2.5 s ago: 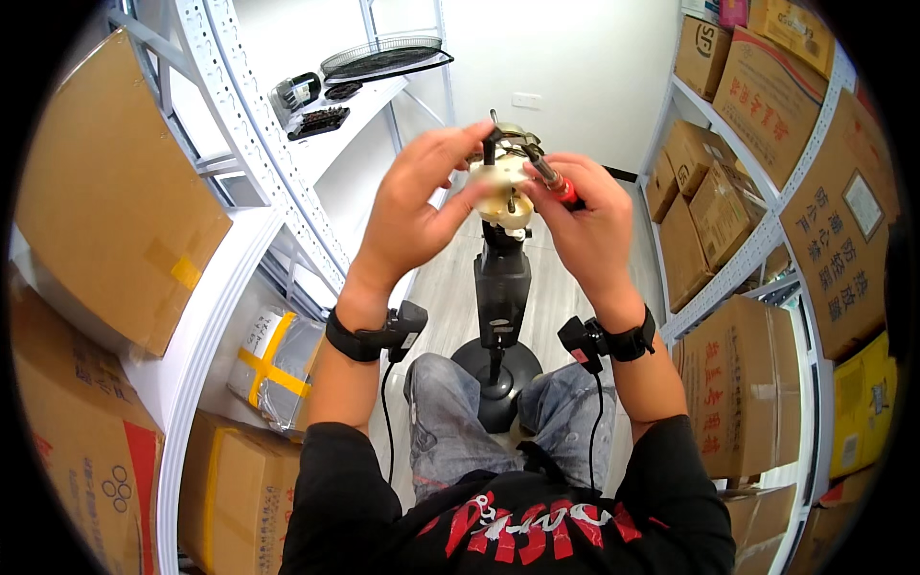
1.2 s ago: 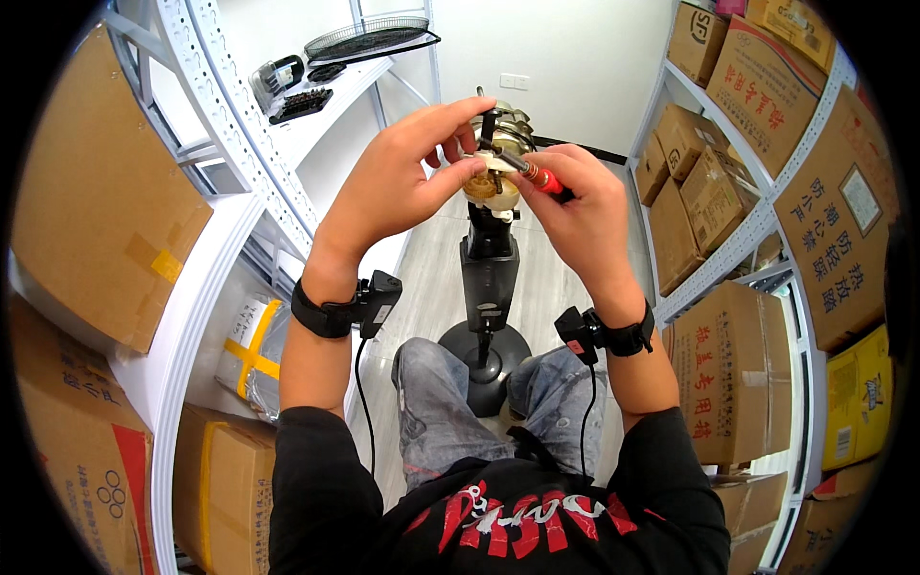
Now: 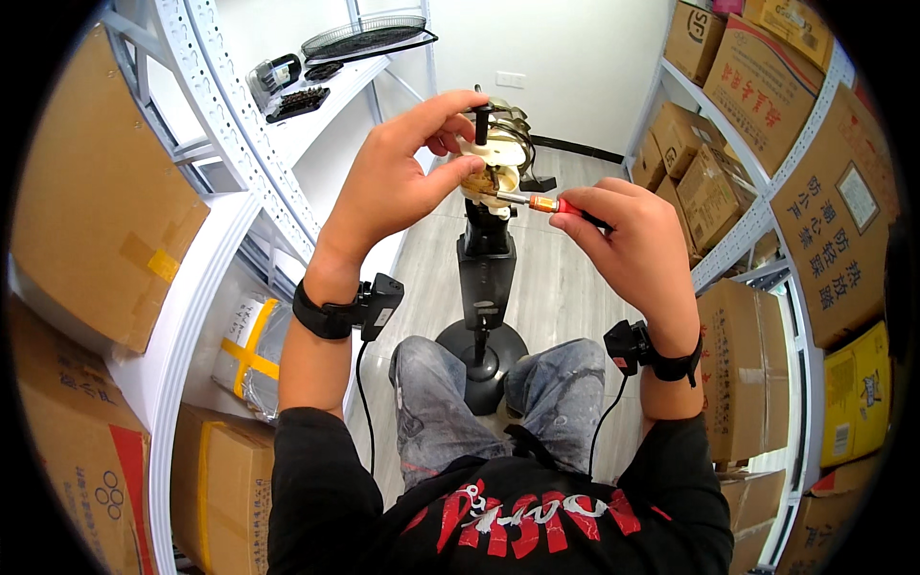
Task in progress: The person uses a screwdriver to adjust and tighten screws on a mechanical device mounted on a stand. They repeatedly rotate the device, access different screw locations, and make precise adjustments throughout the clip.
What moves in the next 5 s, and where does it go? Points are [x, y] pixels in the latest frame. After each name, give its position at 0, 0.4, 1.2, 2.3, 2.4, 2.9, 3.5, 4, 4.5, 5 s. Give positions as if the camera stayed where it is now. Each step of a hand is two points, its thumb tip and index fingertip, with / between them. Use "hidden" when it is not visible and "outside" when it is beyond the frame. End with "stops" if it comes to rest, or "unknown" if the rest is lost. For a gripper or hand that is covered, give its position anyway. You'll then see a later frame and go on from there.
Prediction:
red and black screwdriver: [558, 207] [552, 192] [550, 192] [585, 173] [582, 165] [535, 184] [538, 194] [538, 201] [527, 218] [515, 228]
cream gearbox cover with black knob: [492, 151] [492, 150] [494, 152] [487, 160] [493, 160] [484, 178] stops
left hand: [474, 165]/[486, 99] [472, 163]/[489, 99] [478, 161]/[496, 99] [463, 177]/[469, 115] [465, 178]/[472, 115] [460, 193]/[457, 112] [462, 194]/[459, 163] [463, 203]/[466, 186] [463, 199]/[463, 182] [455, 198]/[456, 183]
right hand: [561, 218]/[574, 209] [555, 204]/[574, 201] [559, 204]/[575, 201] [573, 192]/[585, 161] [554, 179]/[560, 148] [511, 192]/[515, 168] [515, 198]/[517, 175] [515, 210]/[515, 180] [510, 212]/[508, 176] [505, 214]/[503, 171]

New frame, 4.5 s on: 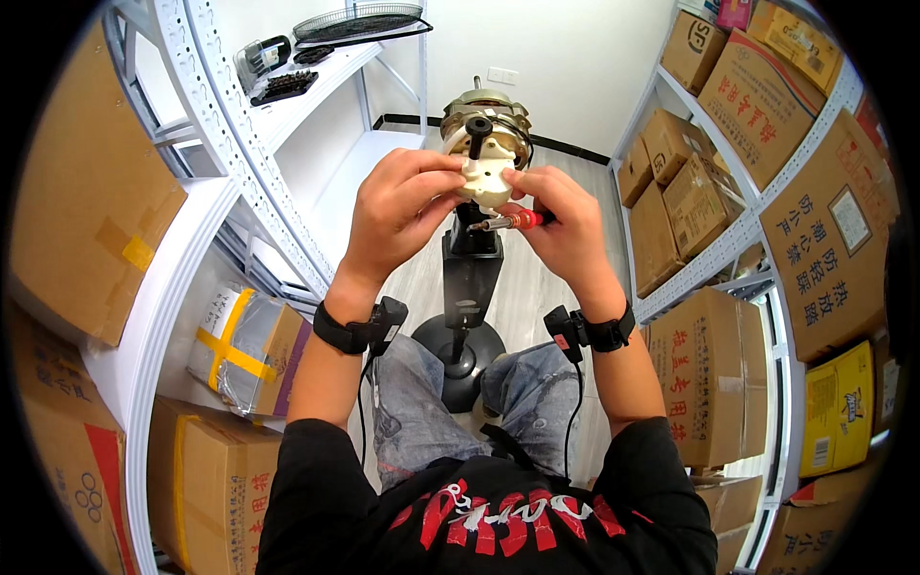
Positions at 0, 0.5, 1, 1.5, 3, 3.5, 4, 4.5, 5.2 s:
red and black screwdriver: [520, 220] [507, 229] [563, 261] [617, 312] [668, 214] [719, 256] [705, 255] [662, 193] [606, 115]
left hand: [454, 196]/[457, 178] [445, 194]/[448, 179] [426, 209]/[436, 186] [352, 281]/[355, 287] [297, 144]/[282, 132] [278, 134]/[277, 132] [281, 132]/[276, 127] [308, 112]/[307, 115] [288, 324]/[311, 353]
right hand: [503, 212]/[503, 174] [497, 214]/[499, 170] [535, 250]/[543, 202] [598, 315]/[601, 312] [674, 219]/[665, 219] [719, 258]/[711, 260] [712, 263]/[705, 263] [669, 197]/[662, 200] [613, 116]/[603, 121]

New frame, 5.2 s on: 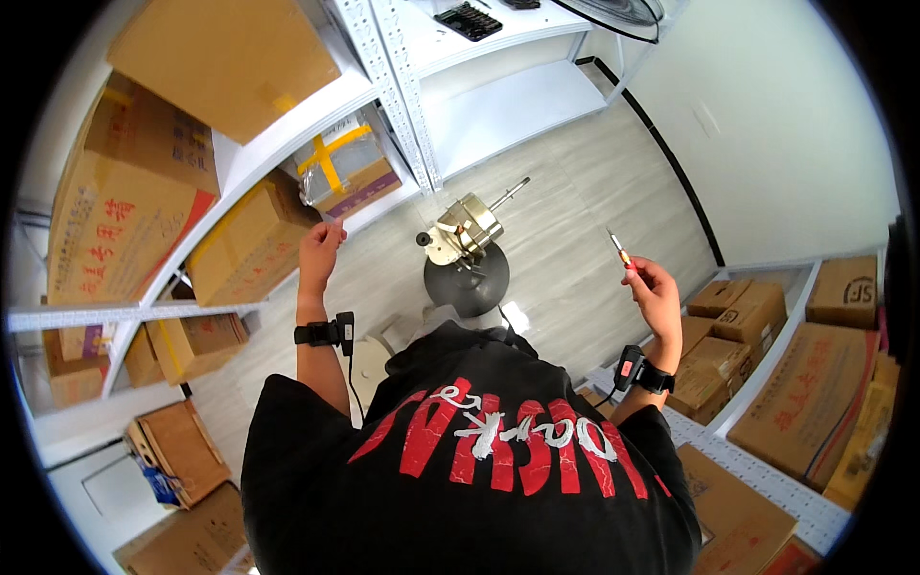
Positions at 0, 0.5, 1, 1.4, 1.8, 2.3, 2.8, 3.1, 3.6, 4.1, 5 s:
red and black screwdriver: [628, 263] [626, 208] [607, 121] [584, 78] [539, 29] [556, 5] [571, 3] [566, 2] outside [542, 15] [655, 233]
small metal screw: hidden hidden hidden hidden hidden hidden hidden [424, 60] [463, 45] [523, 27] [651, 284]
left hand: [339, 221]/[342, 239] [357, 247]/[357, 253] [375, 311]/[379, 313] [429, 346]/[432, 346] [493, 325]/[493, 328] [470, 78]/[463, 78] [451, 57]/[446, 60] [447, 58]/[443, 62] [454, 29]/[451, 32] [519, 30]/[523, 33] [648, 298]/[652, 300]
right hand: [626, 270]/[625, 263] [625, 219]/[625, 210] [621, 135]/[610, 123] [597, 87]/[584, 74] [553, 36]/[541, 27] [566, 7]/[556, 4] [581, 5]/[572, 2] [577, 5]/[567, 1] [569, 2]/outside [553, 15]/[538, 10] [660, 210]/[651, 228]

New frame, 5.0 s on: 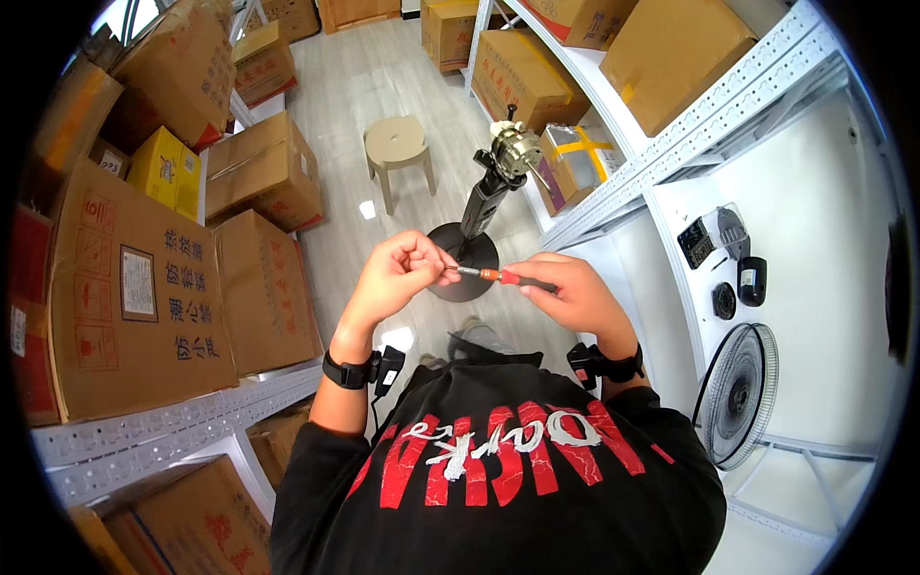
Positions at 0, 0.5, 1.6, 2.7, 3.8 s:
red and black screwdriver: [505, 277] [479, 187] [501, 137] [509, 162] [509, 132]
small metal screw: [451, 267] [435, 170] [480, 127] [493, 145] hidden
left hand: [438, 260]/[434, 263] [421, 163]/[422, 163] [476, 124]/[479, 125] [490, 137]/[496, 139] [498, 156]/[524, 150]
right hand: [528, 291]/[510, 269] [493, 201]/[483, 180] [514, 145]/[521, 143] [520, 166]/[523, 171] [510, 126]/[516, 137]

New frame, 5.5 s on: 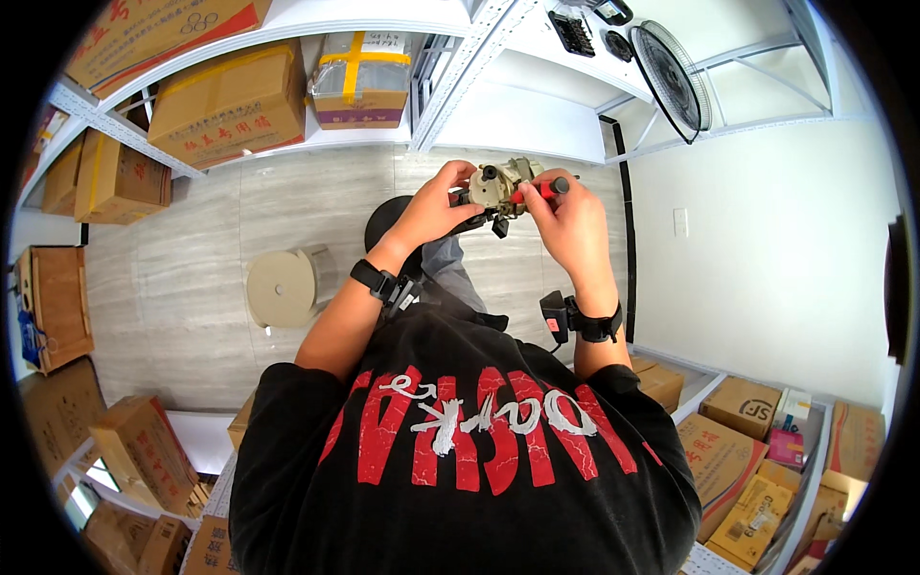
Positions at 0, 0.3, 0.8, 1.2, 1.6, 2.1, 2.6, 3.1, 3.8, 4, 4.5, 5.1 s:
left hand: [482, 210]/[475, 172] [480, 210]/[475, 172] [477, 184]/[484, 160] [487, 170]/[486, 165] [486, 171]/[485, 168] [477, 185]/[484, 167] [478, 196]/[482, 167] stops
right hand: [522, 188]/[538, 193] [515, 194]/[527, 190] [531, 170]/[538, 175] [524, 183]/[535, 182] [525, 181]/[541, 182] [528, 182]/[544, 181] [530, 182]/[545, 173] [533, 182]/[544, 170] [533, 185]/[544, 172] [526, 183]/[538, 174] stops

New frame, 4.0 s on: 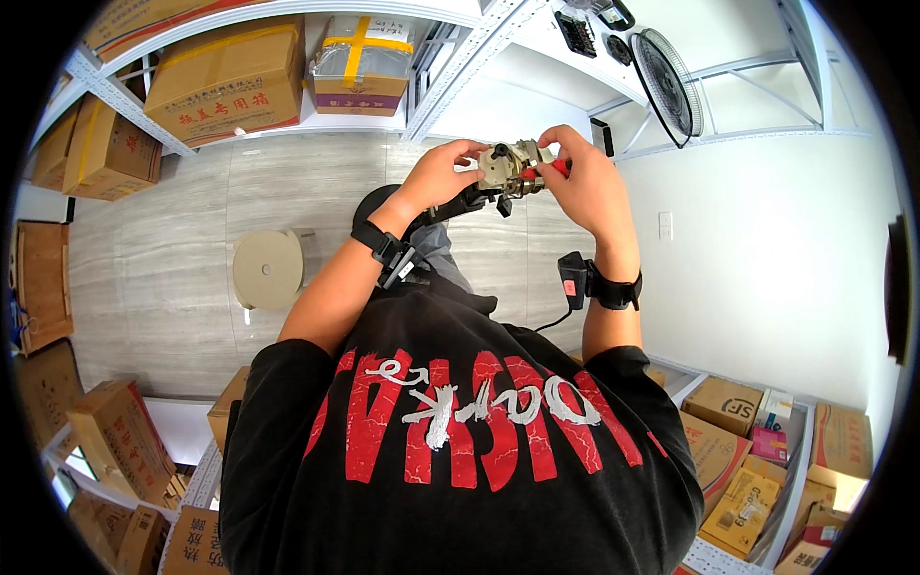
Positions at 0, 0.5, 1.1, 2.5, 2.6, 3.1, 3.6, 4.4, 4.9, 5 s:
red and black screwdriver: [543, 171] [545, 172] [543, 170] [547, 173] [547, 175] [559, 194] [566, 194] [576, 199] [568, 192] [565, 190]
left hand: [482, 175]/[487, 148] [483, 175]/[488, 148] [480, 175]/[487, 148] [476, 177]/[483, 151] [472, 179]/[482, 156] [469, 207]/[492, 183] [471, 208]/[490, 192] [475, 218]/[499, 194] [480, 169]/[490, 153] [488, 172]/[498, 157]
right hand: [538, 159]/[550, 152] [541, 157]/[549, 151] [535, 156]/[550, 149] [552, 166]/[559, 158] [550, 169]/[559, 158] [566, 187]/[570, 178] [573, 188]/[578, 176] [596, 190]/[593, 180] [587, 185]/[585, 174] [584, 186]/[583, 173]

